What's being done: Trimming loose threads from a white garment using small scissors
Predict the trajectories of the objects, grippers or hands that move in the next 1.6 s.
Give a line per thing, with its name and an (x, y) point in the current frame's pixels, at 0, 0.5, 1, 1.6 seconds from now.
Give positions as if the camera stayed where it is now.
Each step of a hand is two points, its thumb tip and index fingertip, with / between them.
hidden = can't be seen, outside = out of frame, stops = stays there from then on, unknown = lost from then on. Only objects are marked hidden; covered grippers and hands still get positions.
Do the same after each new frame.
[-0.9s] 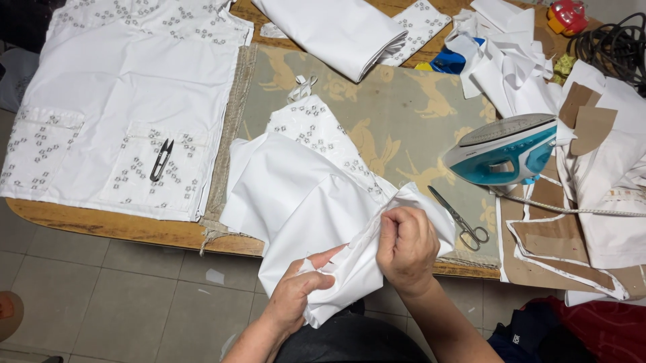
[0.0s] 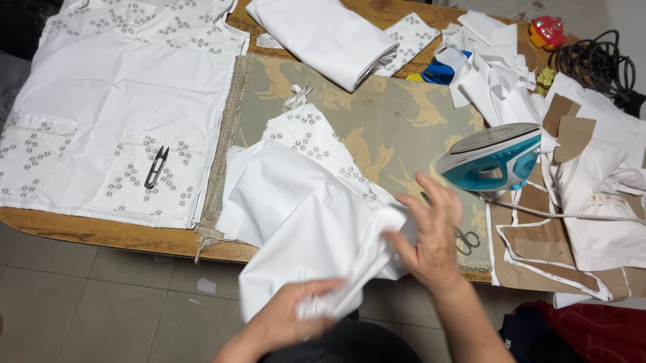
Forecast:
white garment with patterned yoke: (308, 217) (287, 202) (335, 115) (299, 172)
left hand: (330, 325)/(348, 285) (158, 126)/(150, 138) outside/(11, 27) (291, 298)/(285, 291)
right hand: (384, 241)/(394, 202) (466, 103)/(463, 86) (416, 105)/(425, 84) (448, 230)/(452, 221)

